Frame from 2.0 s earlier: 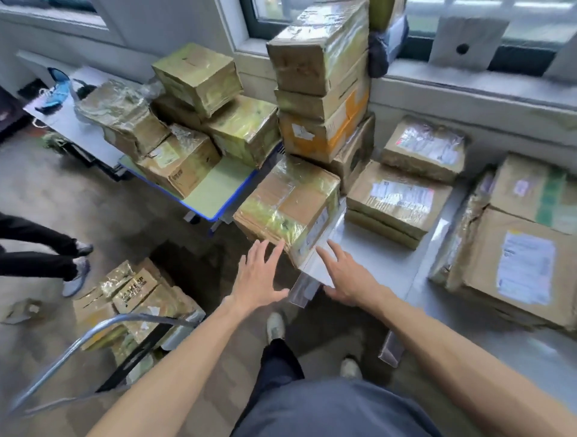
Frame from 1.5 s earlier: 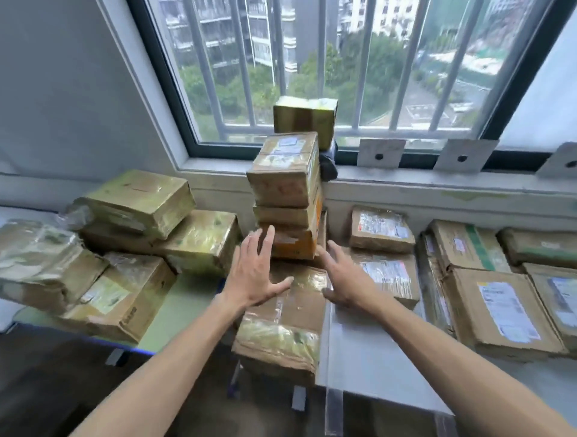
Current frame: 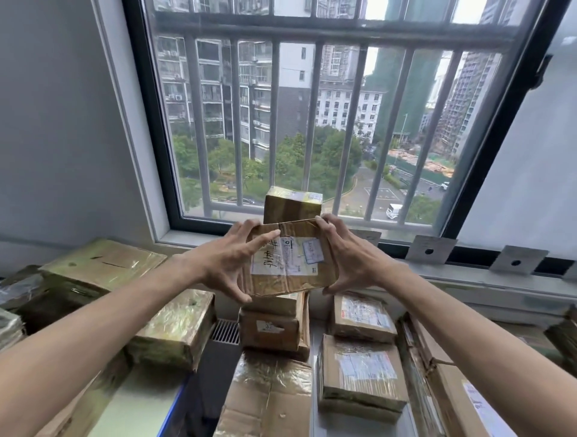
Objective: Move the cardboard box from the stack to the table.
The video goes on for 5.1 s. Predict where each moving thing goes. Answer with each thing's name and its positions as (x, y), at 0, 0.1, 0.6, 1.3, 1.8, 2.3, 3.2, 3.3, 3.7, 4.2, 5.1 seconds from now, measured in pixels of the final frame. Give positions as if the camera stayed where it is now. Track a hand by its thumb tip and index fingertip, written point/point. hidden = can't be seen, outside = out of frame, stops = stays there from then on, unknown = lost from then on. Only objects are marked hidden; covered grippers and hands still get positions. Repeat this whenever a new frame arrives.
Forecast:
brown cardboard box with handwritten white label: (288, 258) (291, 262) (351, 315) (462, 381) outside outside outside (576, 398) (528, 330) (510, 330) (498, 325)
left hand: (250, 302)/(280, 229) (252, 307)/(282, 234) (302, 363)/(346, 289) outside/(516, 356) outside outside outside outside (557, 352)/(542, 305) (532, 343)/(520, 307) (538, 377)/(518, 332)
right hand: (324, 297)/(318, 213) (327, 303)/(323, 217) (387, 377)/(374, 273) outside/(541, 350) outside outside outside outside outside (572, 348)/(553, 318) outside/(570, 338)

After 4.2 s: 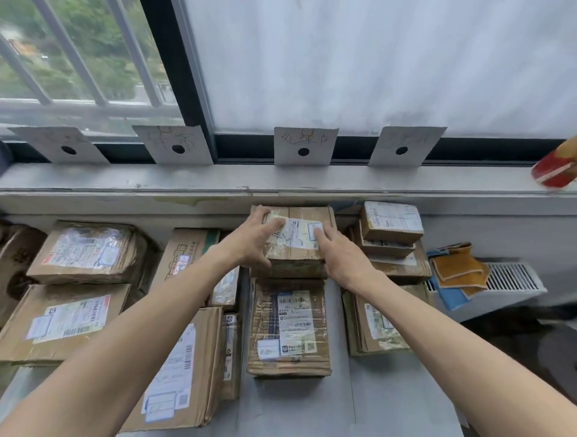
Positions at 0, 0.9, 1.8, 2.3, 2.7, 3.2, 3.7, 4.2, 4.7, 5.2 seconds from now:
left hand: (273, 265)/(281, 217) (213, 327)/(215, 268) outside outside outside outside outside outside outside outside
right hand: (324, 263)/(317, 227) (287, 320)/(280, 267) outside outside outside outside outside outside outside outside

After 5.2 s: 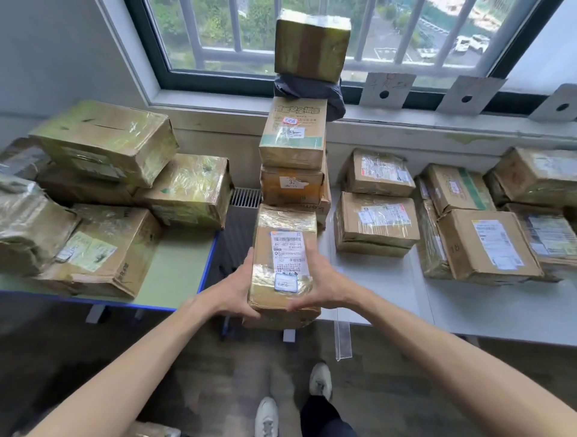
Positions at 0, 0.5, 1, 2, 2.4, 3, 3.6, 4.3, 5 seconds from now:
large long cardboard box with yellow tape: (285, 264) (298, 252) (448, 286) outside outside outside outside outside outside
left hand: (265, 315)/(265, 246) (274, 304)/(282, 221) (446, 347)/(483, 245) outside outside outside outside outside outside
right hand: (280, 310)/(299, 237) (297, 304)/(322, 228) (481, 367)/(514, 257) outside outside outside outside outside outside

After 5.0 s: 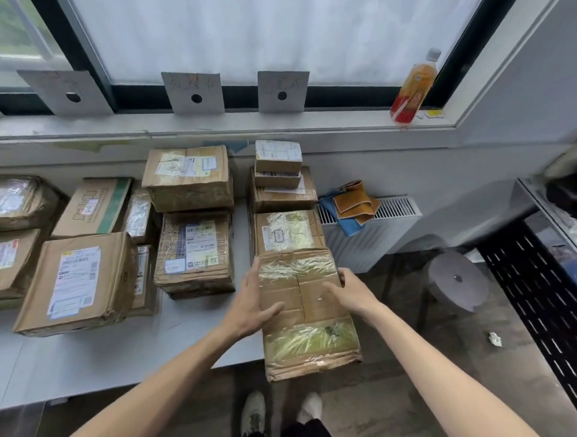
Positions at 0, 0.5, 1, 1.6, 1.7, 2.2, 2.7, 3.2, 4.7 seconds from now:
large long cardboard box with yellow tape: (307, 311) (304, 316) (304, 316) (304, 316) (304, 316) (310, 335) (304, 300) (301, 272) (296, 240)
medium cardboard box with yellow tape over its label: (288, 232) (287, 233) (290, 225) (298, 214) (302, 236) (304, 266) (301, 234) (295, 203) (297, 201)
stacked pair of small white-labelled boxes: (278, 163) (278, 163) (278, 163) (278, 163) (278, 163) (278, 163) (278, 163) (278, 163) (281, 133)
left hand: (289, 303)/(259, 256) (287, 247)/(258, 235) (286, 252)/(261, 228) (278, 249)/(253, 214) (279, 274)/(257, 237) (271, 289)/(250, 284) (263, 249)/(274, 261) (261, 213)/(273, 227) (274, 121)/(263, 126)
right hand: (323, 281)/(333, 269) (302, 244)/(315, 233) (307, 247)/(321, 222) (320, 242)/(341, 206) (324, 265)/(346, 225) (332, 281)/(348, 276) (324, 238)/(333, 250) (320, 201)/(326, 221) (283, 125)/(293, 144)

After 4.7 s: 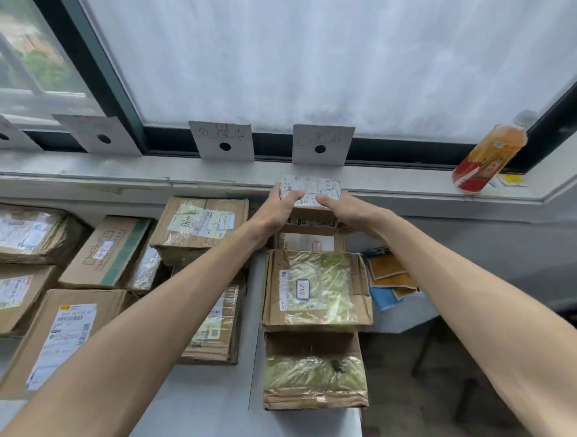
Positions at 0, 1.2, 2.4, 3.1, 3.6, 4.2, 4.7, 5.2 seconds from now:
medium cardboard box with yellow tape over its label: (317, 289) (317, 289) (321, 219) (317, 235) (317, 223) stops
stacked pair of small white-labelled boxes: (310, 198) (317, 378) (309, 371) (309, 371) (309, 371) (319, 380) (308, 293) (303, 286)
left hand: (301, 190)/(290, 188) (301, 380)/(299, 359) (310, 230)/(281, 205) (300, 246)/(274, 221) (285, 297)/(271, 270) (296, 392)/(287, 355) (291, 295)/(286, 275) (284, 288)/(272, 268)
right hand: (313, 192)/(324, 209) (322, 383)/(333, 355) (340, 226)/(364, 218) (325, 248)/(355, 236) (336, 301)/(354, 281) (325, 375)/(328, 357) (312, 288)/(317, 282) (313, 274)/(325, 277)

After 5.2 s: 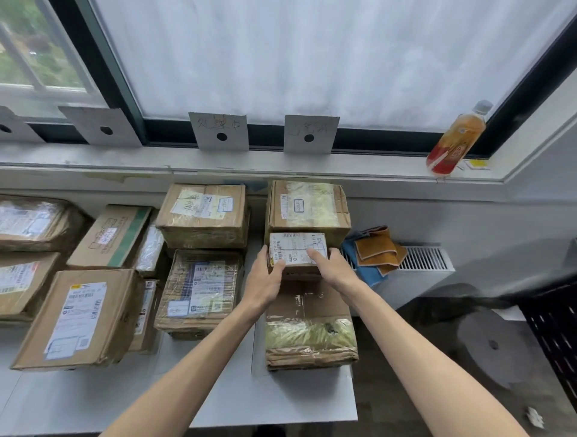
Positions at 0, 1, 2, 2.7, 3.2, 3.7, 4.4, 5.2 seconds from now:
flat printed cardboard box with green stripe: hidden outside outside outside outside outside outside (19, 296)
left hand: (282, 258)/(270, 243) (145, 427)/(120, 383) outside outside outside outside outside outside
right hand: (307, 246)/(317, 251) (212, 397)/(241, 348) outside outside outside outside outside outside

